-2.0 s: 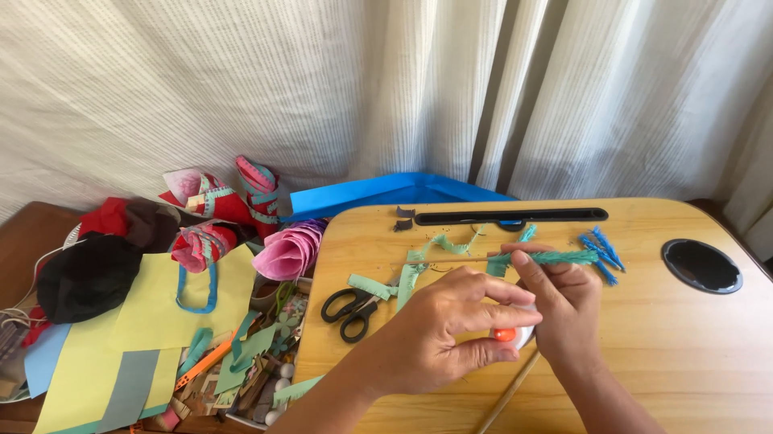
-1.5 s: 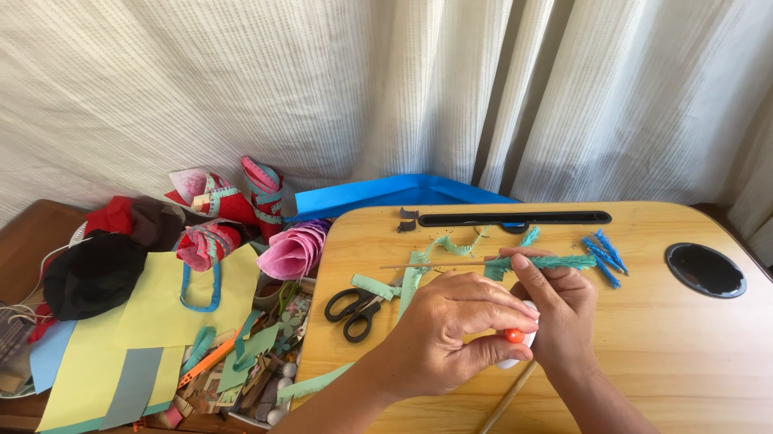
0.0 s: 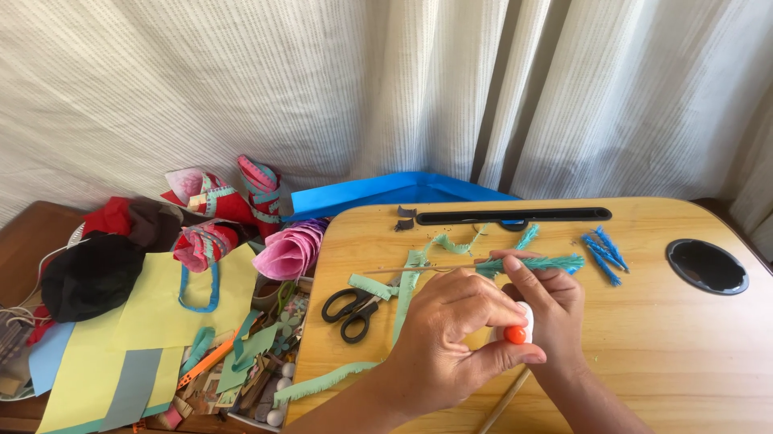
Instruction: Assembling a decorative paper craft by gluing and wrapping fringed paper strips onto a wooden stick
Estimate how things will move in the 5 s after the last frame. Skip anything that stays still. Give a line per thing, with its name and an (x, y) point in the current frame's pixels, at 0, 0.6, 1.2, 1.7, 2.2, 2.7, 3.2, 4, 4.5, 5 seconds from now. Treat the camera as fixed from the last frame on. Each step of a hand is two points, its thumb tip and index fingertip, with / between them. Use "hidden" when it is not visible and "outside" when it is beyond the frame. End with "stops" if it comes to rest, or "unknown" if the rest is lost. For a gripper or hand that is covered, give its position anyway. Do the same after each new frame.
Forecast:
white glue bottle with orange cap: (516, 325) (547, 333) (432, 264) (405, 225) (399, 219) (401, 220) (405, 222) (398, 220) (368, 198) (349, 190)
wooden stick wrapped in teal fringe: (495, 265) (558, 262) (530, 242) (479, 269) (470, 275) (470, 276) (470, 274) (470, 276) (470, 274) (471, 267)
left hand: (546, 352)/(520, 335) (529, 302)/(560, 358) (438, 282)/(438, 241) (425, 248)/(410, 213) (416, 229)/(403, 203) (418, 229)/(405, 204) (420, 235)/(409, 206) (416, 232)/(403, 203) (378, 206)/(369, 187) (366, 201)/(373, 201)
right hand: (509, 260)/(497, 266) (588, 272)/(573, 252) (556, 239)/(542, 232) (488, 262)/(480, 268) (485, 271)/(472, 269) (484, 271)/(471, 270) (485, 271)/(472, 270) (485, 272)/(470, 269) (486, 268)/(474, 268) (490, 260)/(479, 261)

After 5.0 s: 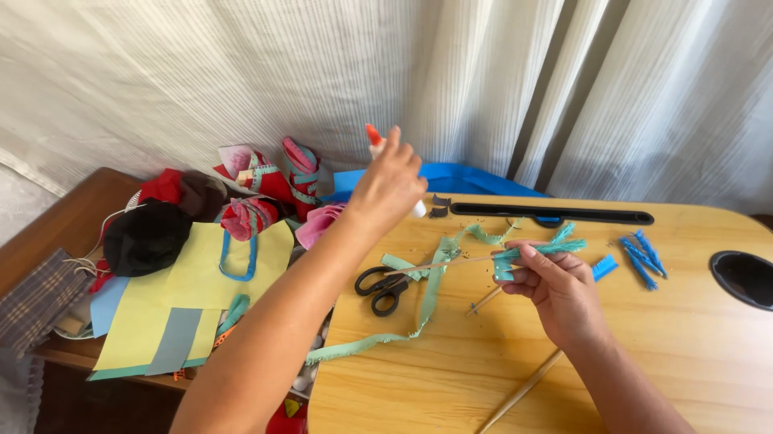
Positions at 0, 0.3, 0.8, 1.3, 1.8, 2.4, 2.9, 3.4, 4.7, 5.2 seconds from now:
white glue bottle with orange cap: (393, 171) (400, 175) (400, 172) (402, 188) stops
wooden stick wrapped in teal fringe: (505, 254) (507, 255) (511, 254) (527, 245) (513, 223) (527, 245) (524, 248) stops
left hand: (407, 183)/(414, 183) (391, 189)/(403, 198) (413, 191)/(437, 188) (504, 251)/(527, 239) (491, 242)/(504, 221) (509, 260)/(522, 241) (504, 262)/(518, 243) (501, 260)/(516, 245) (509, 267)/(517, 254) (511, 271)/(517, 252)
right hand: (526, 249)/(514, 250) (527, 248)/(517, 252) (530, 245)/(521, 253) (552, 241)/(537, 232) (556, 249)/(518, 240) (535, 262)/(530, 251) (525, 263)/(529, 259) (526, 263)/(523, 263) (524, 266)/(527, 265) (537, 264)/(530, 254)

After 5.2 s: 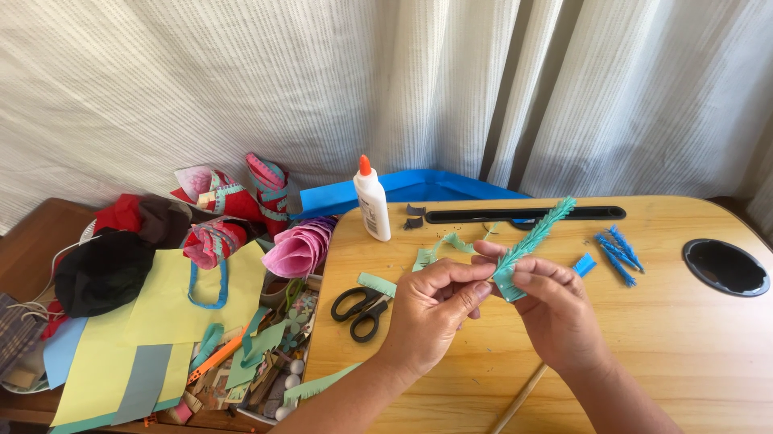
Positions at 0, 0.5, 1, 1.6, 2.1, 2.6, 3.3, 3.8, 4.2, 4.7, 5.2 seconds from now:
wooden stick wrapped in teal fringe: (501, 268) (496, 258) (489, 254) (487, 253) (493, 258) (490, 261) (488, 265) (488, 269) (496, 271) (519, 256) (527, 257)
left hand: (490, 288)/(495, 267) (477, 281)/(479, 263) (478, 278)/(465, 267) (478, 279)/(461, 273) (488, 286)/(474, 277) (492, 287)/(481, 284) (495, 290)/(476, 293) (492, 293)/(469, 300) (488, 291)/(482, 297) (511, 308)/(516, 299) (512, 316)/(517, 304)
right hand: (517, 277)/(509, 268) (548, 268)/(506, 260) (545, 273)/(506, 264) (498, 305)/(491, 267) (499, 302)/(498, 271) (496, 308)/(502, 272) (486, 316)/(489, 275) (483, 314)/(490, 283) (490, 303)/(500, 284) (520, 282)/(517, 260) (532, 272)/(524, 270)

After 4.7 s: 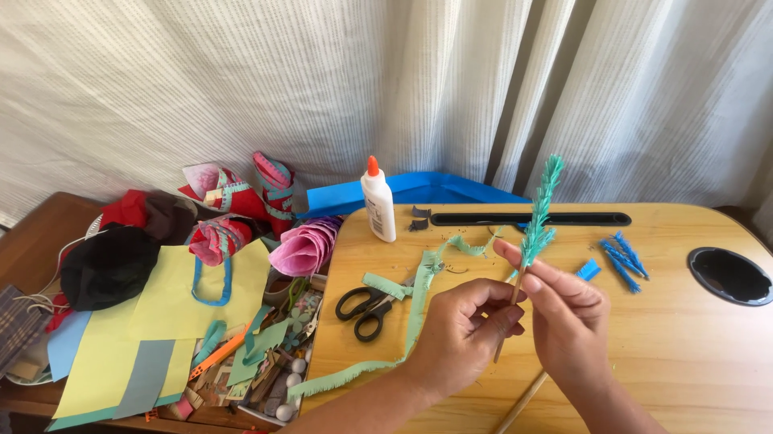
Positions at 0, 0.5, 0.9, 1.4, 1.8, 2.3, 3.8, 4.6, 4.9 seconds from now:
left hand: (518, 311)/(522, 302) (518, 318)/(523, 307) (520, 319)/(524, 311) (517, 314)/(514, 310) (518, 308)/(518, 311) (520, 309)/(509, 320) (520, 314)/(513, 315) (525, 323)/(513, 322) (524, 324)/(509, 324)
right hand: (528, 285)/(525, 263) (539, 275)/(532, 273) (534, 277)/(523, 269) (530, 277)/(513, 270) (509, 282)/(514, 287) (511, 280)/(506, 255) (515, 292)/(510, 264) (535, 279)/(514, 270) (529, 285)/(520, 271)

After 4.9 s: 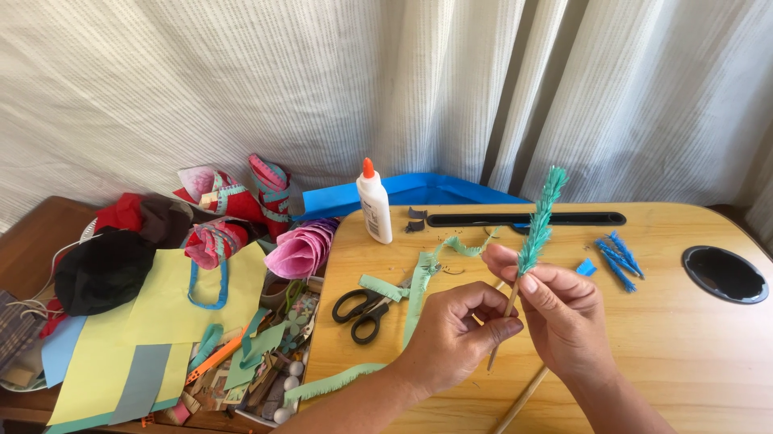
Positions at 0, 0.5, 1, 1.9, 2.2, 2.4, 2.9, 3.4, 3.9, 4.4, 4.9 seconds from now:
wooden stick wrapped in teal fringe: (525, 262) (524, 262) (529, 261) (665, 223) (636, 214) (580, 231) (571, 236) (556, 236) (543, 231) (549, 231) (549, 231)
wooden stick wrapped in teal fringe: (500, 283) (500, 283) (500, 283) (500, 283) (517, 273) (515, 270) (511, 265) (535, 229) (540, 237) (546, 238) (551, 239)
left hand: (520, 324)/(505, 324) (514, 315)/(522, 303) (515, 315)/(514, 310) (504, 302)/(500, 287) (487, 311)/(468, 303) (482, 302)/(470, 303) (442, 306)/(462, 303) (507, 286)/(510, 275) (518, 289)/(522, 286) stops
right hand: (524, 285)/(515, 272) (522, 287)/(519, 274) (521, 286)/(524, 274) (647, 240)/(652, 235) (632, 226)/(616, 223) (576, 246)/(560, 243) (570, 249)/(552, 250) (549, 268)/(556, 247) (532, 277)/(528, 261) stops

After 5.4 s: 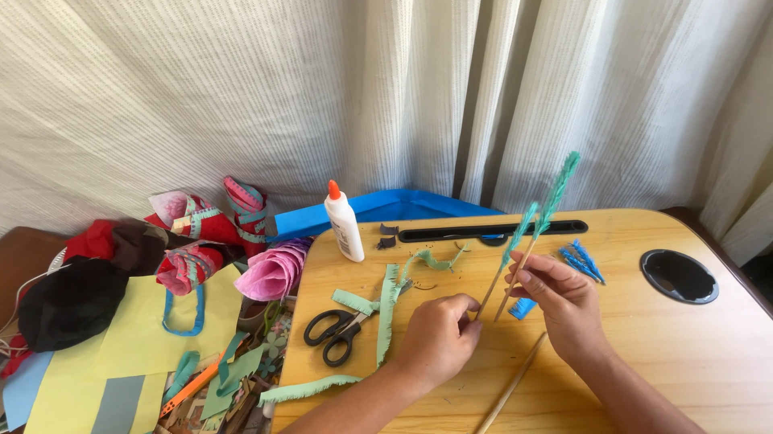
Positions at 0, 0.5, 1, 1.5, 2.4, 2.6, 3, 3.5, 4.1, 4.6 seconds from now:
wooden stick wrapped in teal fringe: (540, 229) (505, 250) (529, 261) (531, 252) (529, 250) (533, 248) (538, 251) (552, 257) (549, 256) (543, 251)
wooden stick wrapped in teal fringe: (505, 259) (495, 280) stops
left hand: (479, 323)/(480, 314) (497, 328)/(489, 326) (495, 335)/(491, 336) (483, 322)/(480, 320) (486, 323)/(495, 316) (487, 323)/(502, 315) (490, 325)/(500, 325) (496, 323)/(497, 321) (493, 317)/(492, 326) (489, 317)/(502, 330)
right hand: (522, 277)/(518, 261) (500, 297)/(501, 275) (523, 279)/(528, 274) (523, 272)/(528, 268) (531, 271)/(533, 269) (536, 271)/(540, 266) (543, 272)/(543, 269) (560, 277)/(558, 273) stops

